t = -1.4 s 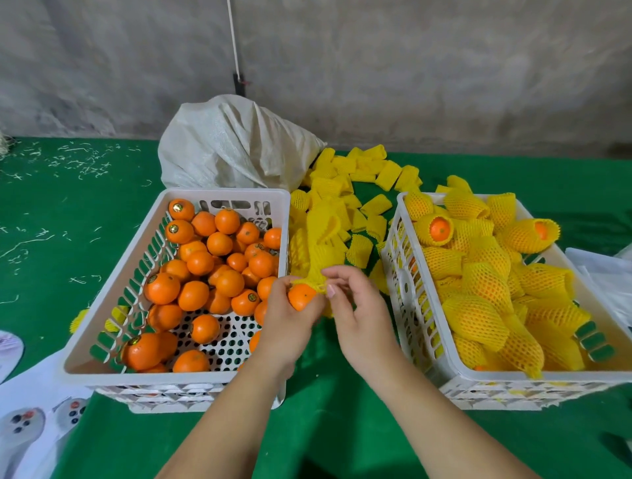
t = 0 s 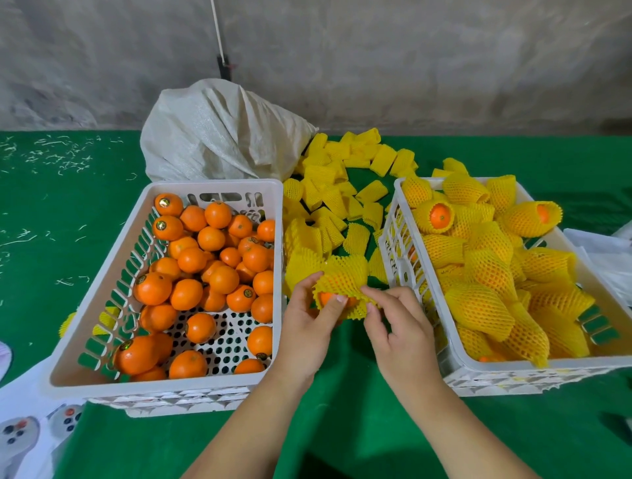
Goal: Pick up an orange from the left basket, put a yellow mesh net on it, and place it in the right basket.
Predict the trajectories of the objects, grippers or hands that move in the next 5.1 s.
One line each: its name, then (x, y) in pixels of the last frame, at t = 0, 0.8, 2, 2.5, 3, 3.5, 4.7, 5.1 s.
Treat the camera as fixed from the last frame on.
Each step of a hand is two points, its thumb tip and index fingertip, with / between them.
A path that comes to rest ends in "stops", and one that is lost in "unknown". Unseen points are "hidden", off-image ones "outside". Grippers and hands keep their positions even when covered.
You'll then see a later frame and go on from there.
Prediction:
orange: (336, 294) (344, 305) (423, 239) (526, 272) stops
yellow mesh net: (343, 282) (346, 303) (424, 236) (534, 268) stops
orange: (261, 341) (261, 341) (261, 341) (261, 341) (265, 326) (252, 277) (323, 302) (305, 289)
yellow mesh net: (303, 269) (319, 268) (337, 305) (337, 305) (328, 304) (328, 299) (336, 268) (328, 267)
left hand: (341, 296)/(326, 275) (359, 319)/(342, 282) (266, 282)/(254, 267) unknown
right hand: (372, 302)/(367, 283) (358, 275)/(363, 256) (392, 241)/(424, 216) (498, 259)/(579, 246) (340, 327)/(327, 298) (345, 302)/(347, 302) (341, 277)/(340, 271) (348, 274)/(342, 271)

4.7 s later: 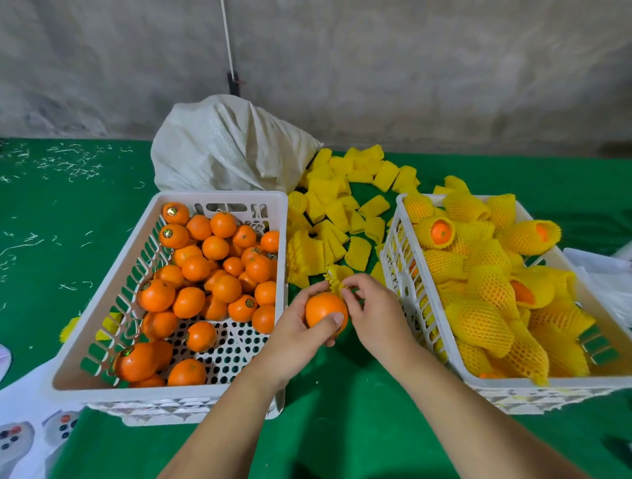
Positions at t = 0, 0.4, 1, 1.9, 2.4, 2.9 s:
orange: (326, 312) (308, 299) (305, 286) (318, 294) (437, 264) hidden
yellow mesh net: (338, 279) (330, 279) (315, 278) (322, 290) (436, 262) (443, 268)
left hand: (342, 312)/(330, 281) (334, 292)/(313, 273) (319, 300)/(302, 280) (329, 313)/(304, 280) (313, 321)/(313, 292) (300, 328)/(287, 288)
right hand: (343, 289)/(342, 284) (350, 286)/(344, 283) (332, 308)/(325, 300) (334, 279)/(343, 264) (406, 273)/(455, 235) (414, 290)/(439, 251)

